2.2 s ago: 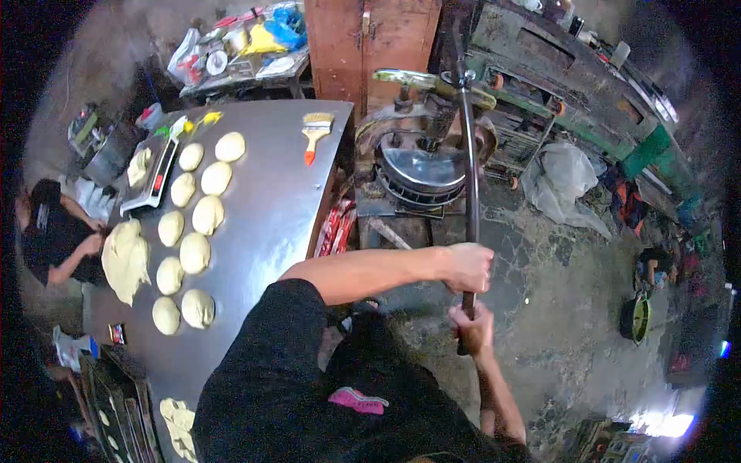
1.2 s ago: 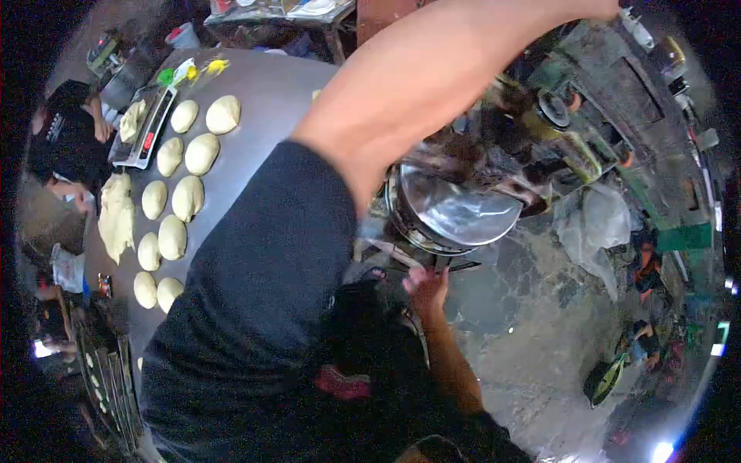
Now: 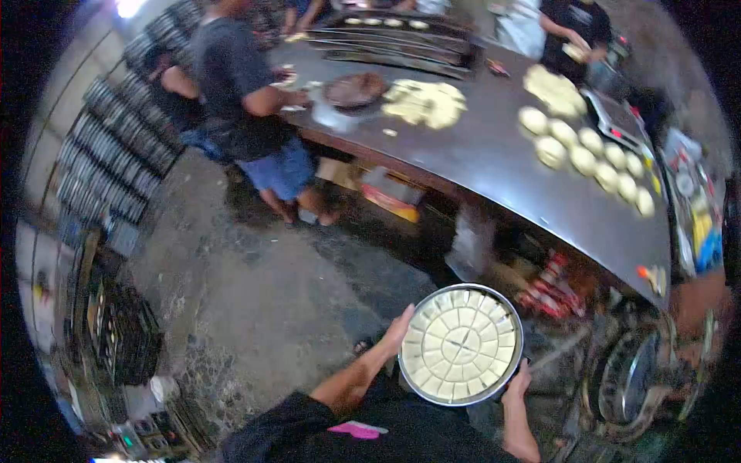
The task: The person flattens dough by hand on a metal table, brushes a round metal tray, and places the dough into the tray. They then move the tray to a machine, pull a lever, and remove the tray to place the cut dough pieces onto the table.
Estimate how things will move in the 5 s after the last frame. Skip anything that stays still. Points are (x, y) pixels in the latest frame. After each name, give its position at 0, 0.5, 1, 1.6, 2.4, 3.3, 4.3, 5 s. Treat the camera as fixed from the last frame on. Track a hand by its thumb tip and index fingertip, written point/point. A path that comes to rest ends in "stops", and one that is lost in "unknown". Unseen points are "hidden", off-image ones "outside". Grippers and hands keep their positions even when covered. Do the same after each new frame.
round metal tray with handle: (461, 345) (273, 280) (172, 222) (151, 124) (211, 50) (296, 20) (307, 20) (309, 15)
batch of cut dough pieces: (461, 345) (331, 290) (224, 260) (207, 152) (273, 70) (267, 103) stops
left hand: (411, 307)/(425, 317) (219, 276)/(236, 277) (153, 243)/(163, 237) (168, 143)/(170, 142) (215, 51)/(218, 48) (297, 20)/(301, 20) (307, 27)/(310, 26) (315, 21)/(319, 18)
right hand: (526, 358)/(517, 355) (321, 264)/(320, 270) (185, 184)/(187, 188) (148, 122)/(152, 119) (205, 46)/(209, 43) (283, 21)/(286, 19) (293, 22)/(297, 19) (296, 12)/(302, 11)

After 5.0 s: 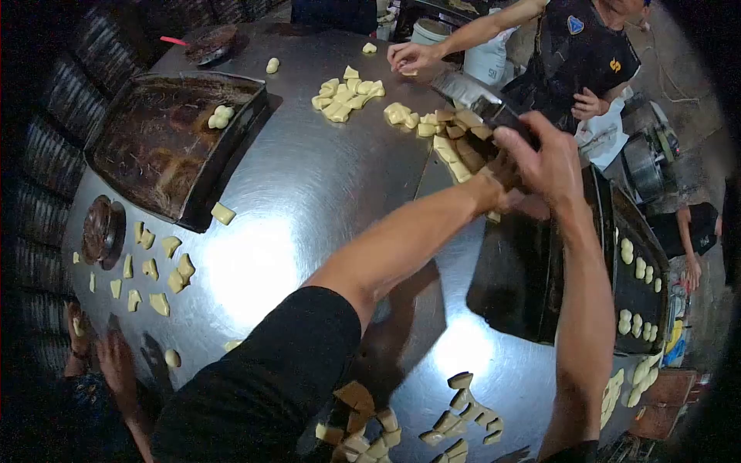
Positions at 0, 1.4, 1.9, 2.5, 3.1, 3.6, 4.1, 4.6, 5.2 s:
round metal tray with handle: (480, 110) (585, 214) outside hidden outside outside outside outside outside
left hand: (533, 194)/(542, 180) outside/(265, 446) outside/(330, 428) outside outside (274, 399)/(275, 391) outside (308, 386)/(309, 375) outside
right hand: (504, 131)/(517, 126) (539, 288)/(536, 304) unknown

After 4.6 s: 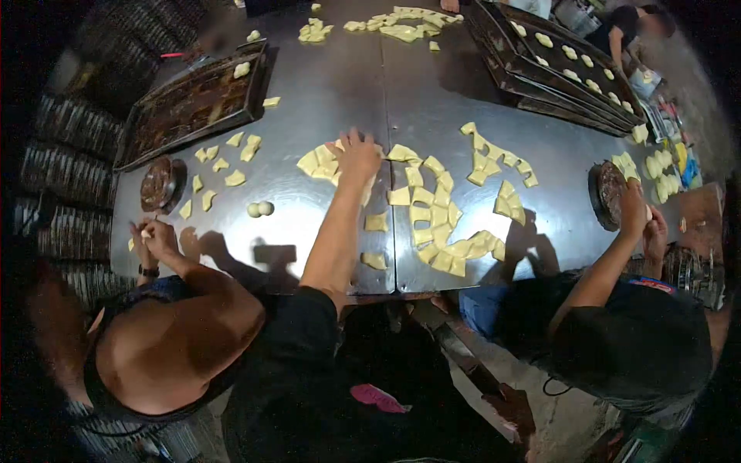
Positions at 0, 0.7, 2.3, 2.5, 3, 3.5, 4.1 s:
round metal tray with handle: (457, 347) (465, 360) (655, 252) (651, 225) (639, 213) (644, 218) (646, 218)
brush with orange-tipped handle: hidden hidden (702, 224) (702, 224) (697, 209) (701, 197) (679, 236)
left hand: (366, 145)/(363, 138) (418, 212)/(413, 199) (672, 245)/(670, 235) (672, 225)/(669, 215) (659, 213)/(655, 208) (665, 215)/(662, 212) (659, 218)/(656, 213)
right hand: (482, 402)/(489, 401) (504, 392)/(508, 393) (676, 278)/(672, 281) (673, 245)/(669, 247) (690, 215)/(690, 215) (703, 201)/(703, 200) (678, 236)/(678, 226)

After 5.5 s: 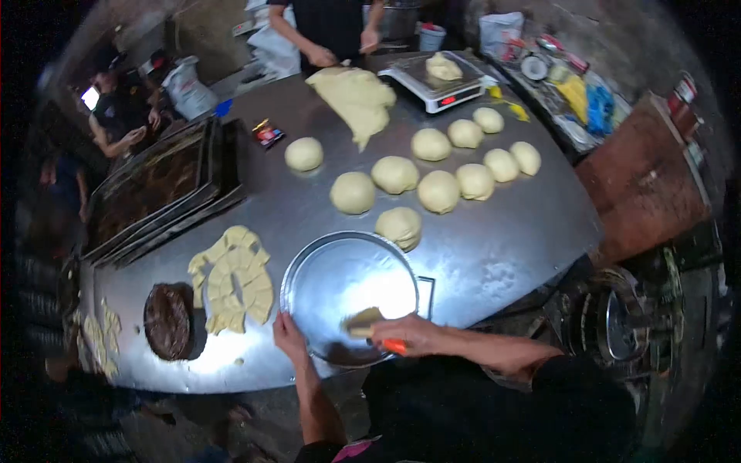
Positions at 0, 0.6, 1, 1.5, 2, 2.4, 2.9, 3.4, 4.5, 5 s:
round metal tray with handle: (348, 299) (333, 305) (337, 300) stops
brush with orange-tipped handle: (373, 331) (557, 214) stops
large dough ball: (524, 159) (524, 159) (531, 138) (494, 265) (513, 247) (504, 233) (504, 245) (499, 250) (501, 233) (501, 231)
left hand: (285, 315)/(281, 312) (301, 324)/(285, 322) (420, 272)/(416, 261) (483, 256)/(470, 244) (541, 241)/(536, 224) (518, 220)/(511, 200) (503, 276)/(502, 246) (518, 298)/(512, 270) (499, 226)/(495, 203) (487, 240)/(485, 213)
right hand: (382, 348)/(379, 344) (551, 197)/(549, 186) (531, 133)/(535, 123) (514, 252)/(517, 248) (494, 256)/(490, 233) (493, 233)/(491, 207) (521, 260)/(517, 240) (490, 226)/(485, 203) (499, 219)/(499, 202) (514, 223)/(510, 203)

